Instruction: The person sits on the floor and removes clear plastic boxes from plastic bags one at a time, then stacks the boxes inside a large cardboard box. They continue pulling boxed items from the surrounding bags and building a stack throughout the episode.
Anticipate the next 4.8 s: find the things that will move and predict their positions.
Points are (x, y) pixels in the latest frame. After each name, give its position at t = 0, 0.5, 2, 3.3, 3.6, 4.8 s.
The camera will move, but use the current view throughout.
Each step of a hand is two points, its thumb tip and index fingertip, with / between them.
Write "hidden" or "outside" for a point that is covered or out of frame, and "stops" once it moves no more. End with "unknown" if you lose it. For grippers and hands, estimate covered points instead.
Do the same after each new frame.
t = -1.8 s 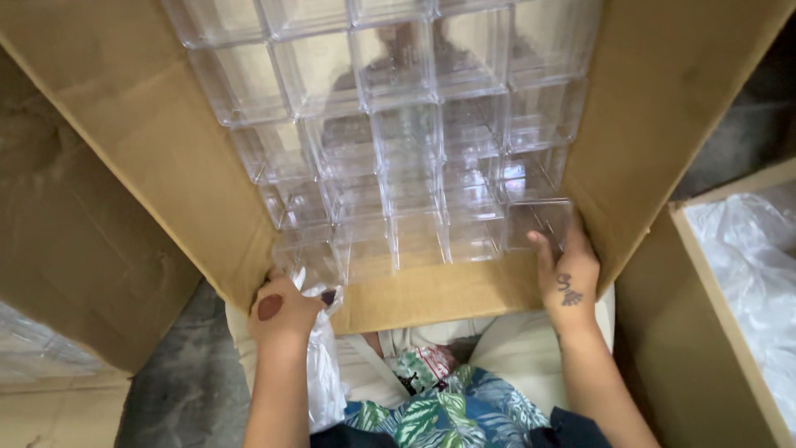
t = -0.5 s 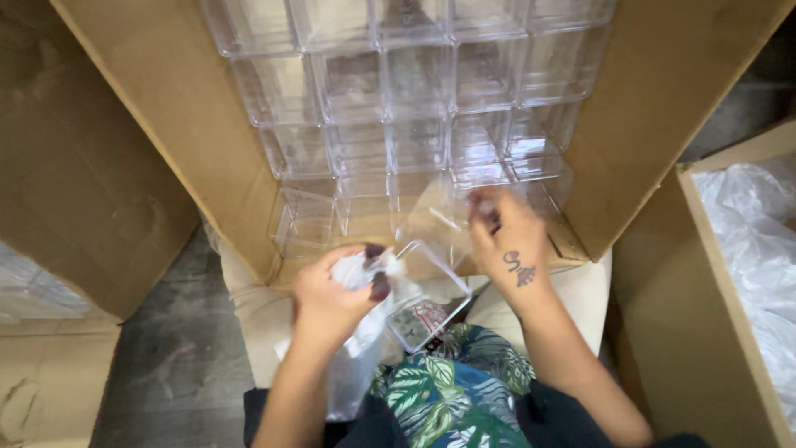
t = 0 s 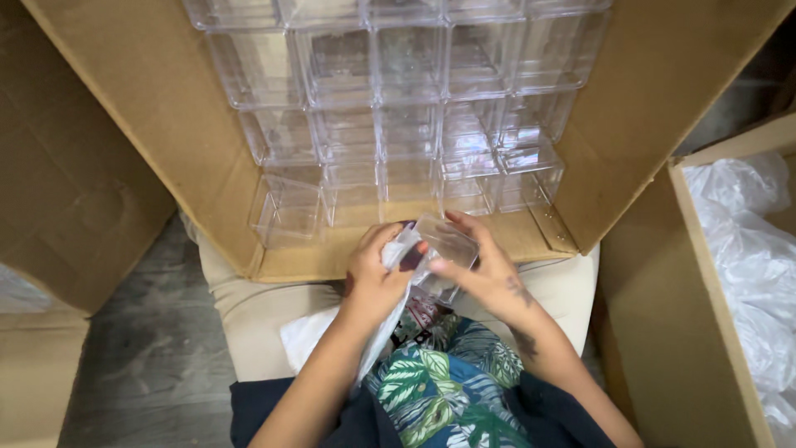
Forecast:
white plastic bag: (367, 317) (377, 321) (371, 338) (369, 339) (368, 339) (373, 350)
clear plastic box: (442, 253) (445, 246) (421, 274) (415, 272) (411, 275) (426, 293)
clear plastic lid: (429, 276) (437, 283) (441, 289) (434, 283) (430, 283) (451, 297)
left hand: (416, 253)/(397, 224) (429, 295)/(416, 227) (433, 319)/(414, 230) (415, 306)/(405, 228) (415, 313)/(407, 232) (438, 340)/(430, 246)
right hand: (451, 257)/(455, 217) (477, 228)/(473, 221) (446, 339)/(443, 243) (429, 336)/(434, 244) (430, 342)/(429, 251) (445, 349)/(448, 260)

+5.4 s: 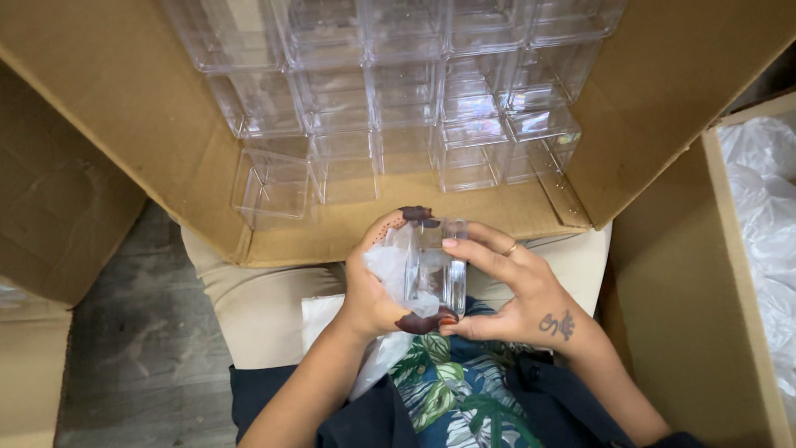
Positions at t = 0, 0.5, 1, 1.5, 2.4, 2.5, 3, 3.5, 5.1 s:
white plastic bag: (373, 333) (374, 334) (283, 297) (267, 302) (354, 337) (365, 335) (363, 333) (310, 316) (335, 275)
clear plastic box: (429, 268) (437, 271) (473, 167) (433, 173) (419, 176) stops
clear plastic box: (274, 187) (274, 187) (273, 173) (281, 168) (411, 268) (418, 266) (421, 269) (347, 200) (363, 185)
left hand: (443, 318)/(418, 214) (455, 335)/(424, 214) (309, 204)/(256, 185) (326, 212)/(260, 178) (414, 336)/(397, 204) (422, 320)/(407, 211) (445, 334)/(413, 215) (346, 232)/(310, 195) (362, 216)/(327, 179)
right hand: (453, 332)/(448, 245) (464, 328)/(474, 217) (481, 208)/(485, 141) (444, 218)/(427, 146) (426, 350)/(448, 211) (438, 337)/(453, 214) (462, 321)/(457, 222) (427, 219)/(450, 147) outside

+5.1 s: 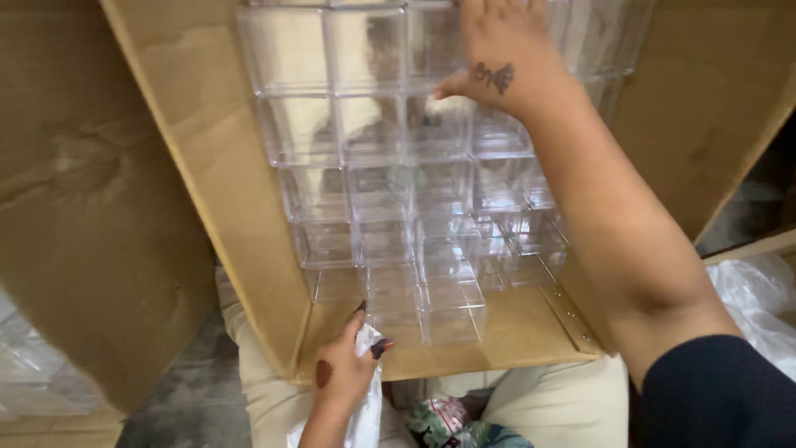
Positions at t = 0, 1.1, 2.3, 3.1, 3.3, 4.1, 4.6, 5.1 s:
white plastic bag: (363, 398) (363, 404) (366, 403) (400, 409) outside outside outside outside
clear plastic box: (479, 56) hidden (377, 123) (423, 390) (439, 383) (471, 396) (472, 402) (471, 405)
left hand: (392, 340)/(362, 305) (391, 338)/(364, 303) (391, 336)/(367, 302) (417, 437)/(386, 326) (469, 437)/(429, 329) (486, 442)/(455, 343) outside/(465, 350) outside/(467, 351)

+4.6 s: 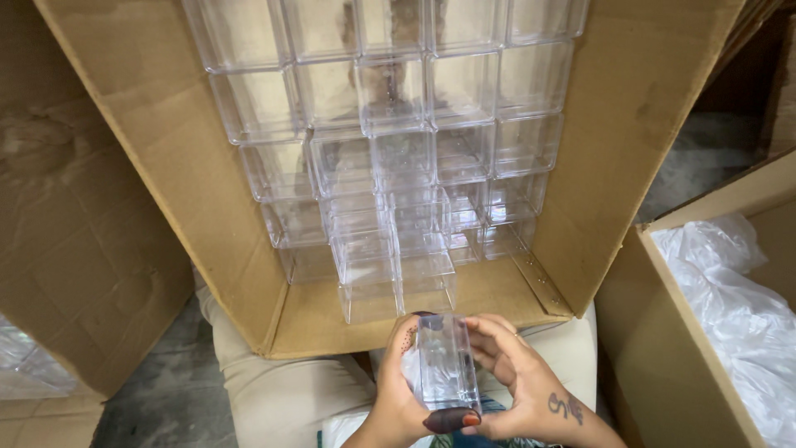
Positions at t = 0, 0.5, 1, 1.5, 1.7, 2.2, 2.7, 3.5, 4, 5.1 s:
white plastic bag: (392, 417) (382, 424) (392, 416) (339, 361) (348, 357) (331, 277) (401, 152) (287, 196) (271, 161) (234, 286)
clear plastic box: (445, 367) (444, 370) (428, 340) (363, 259) (365, 251) hidden hidden hidden hidden hidden
clear plastic box: hidden hidden hidden hidden hidden outside outside (458, 86) (375, 15) (428, 186)
clear plastic box: hidden hidden hidden hidden hidden hidden (239, 15) (219, 17) (304, 40) (359, 195)
left hand: (471, 419)/(439, 318) (462, 422)/(440, 319) (443, 370)/(409, 296) (373, 272)/(317, 236) (385, 276)/(344, 241) (357, 185)/(335, 152) outside (278, 66)/(193, 50) (346, 137)/(309, 31) (316, 236)/(347, 185)
right hand: (474, 427)/(467, 322) (463, 440)/(468, 318) (451, 379)/(461, 287) (434, 274)/(446, 203) (426, 258)/(471, 196) (530, 56)/(624, 15) outside (427, 126)/(453, 78) (353, 88)/outside (447, 211)/(464, 158)

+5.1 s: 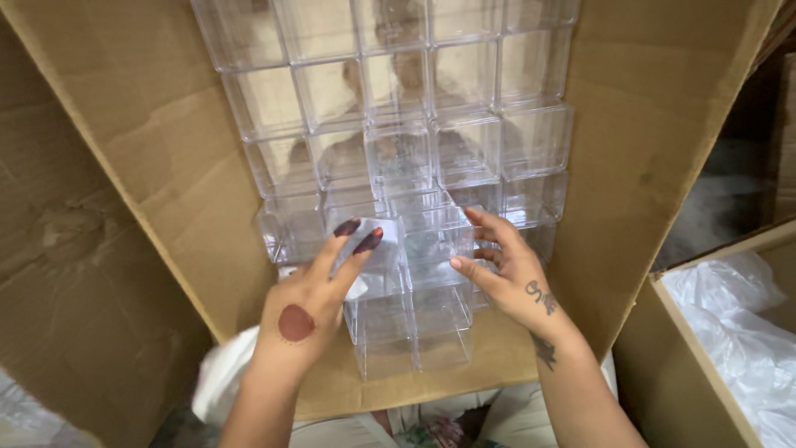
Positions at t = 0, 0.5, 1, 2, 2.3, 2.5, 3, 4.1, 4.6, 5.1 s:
white plastic bag: (249, 355) (327, 269) (335, 196) outside (412, 438) (405, 439) (303, 247) (272, 271) (345, 411) (365, 407)
clear plastic box: (535, 141) (535, 141) (532, 144) (468, 367) (454, 357) (452, 365) (452, 374) stops
clear plastic box: hidden (465, 148) (461, 151) (392, 375) (391, 364) (390, 367) (393, 384) stops
clear plastic box: hidden hidden hidden hidden (289, 221) (289, 221) (292, 154) (312, 156) (377, 323) (376, 325)
clear plastic box: hidden hidden hidden hidden (527, 190) (527, 190) (509, 164) (456, 306) (454, 316) (446, 319)
left hand: (328, 295)/(357, 245) (372, 177)/(349, 132) (450, 166)/(463, 100) (401, 407)/(366, 370) (392, 393)/(360, 371) (386, 395)/(362, 368) (332, 149)/(294, 112) (328, 208)/(260, 139) (370, 370)/(334, 327) (350, 348)/(339, 330)
right hand: (457, 266)/(472, 212) (499, 148)/(579, 100) (499, 145)/(572, 92) (485, 384)/(492, 332) (469, 374)/(479, 342) (482, 374)/(484, 331) (494, 226)/(487, 151) (495, 329)/(492, 283) (510, 314)/(522, 263) (495, 340)/(481, 295)

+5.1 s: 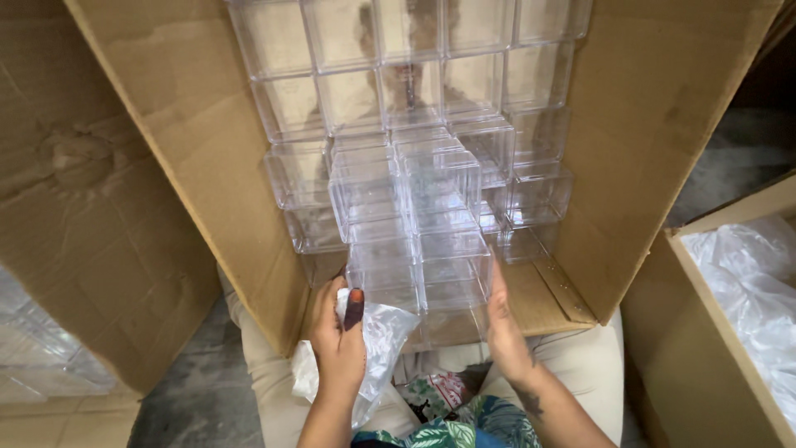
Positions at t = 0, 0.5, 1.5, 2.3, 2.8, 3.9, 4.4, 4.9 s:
white plastic bag: (371, 355) (291, 252) (234, 252) (367, 330) (386, 384) (443, 398) (437, 395) (457, 392)
clear plastic box: (298, 174) (298, 161) (281, 121) (374, 215) stops
clear plastic box: (539, 137) (534, 132) (591, 118) (453, 209) stops
left hand: (357, 298)/(347, 282) (289, 181)/(281, 135) (264, 105)/(228, 90) (365, 222)/(340, 183) (374, 301)/(353, 291) (440, 352)/(427, 326) (450, 367)/(433, 339) (461, 371)/(453, 334)
right hand: (502, 293)/(491, 253) (491, 183)/(533, 100) (602, 135)/(676, 63) (505, 225)/(498, 167) (484, 356)/(495, 254) (474, 383)/(484, 349) (453, 399)/(467, 351) (472, 370)/(486, 324)

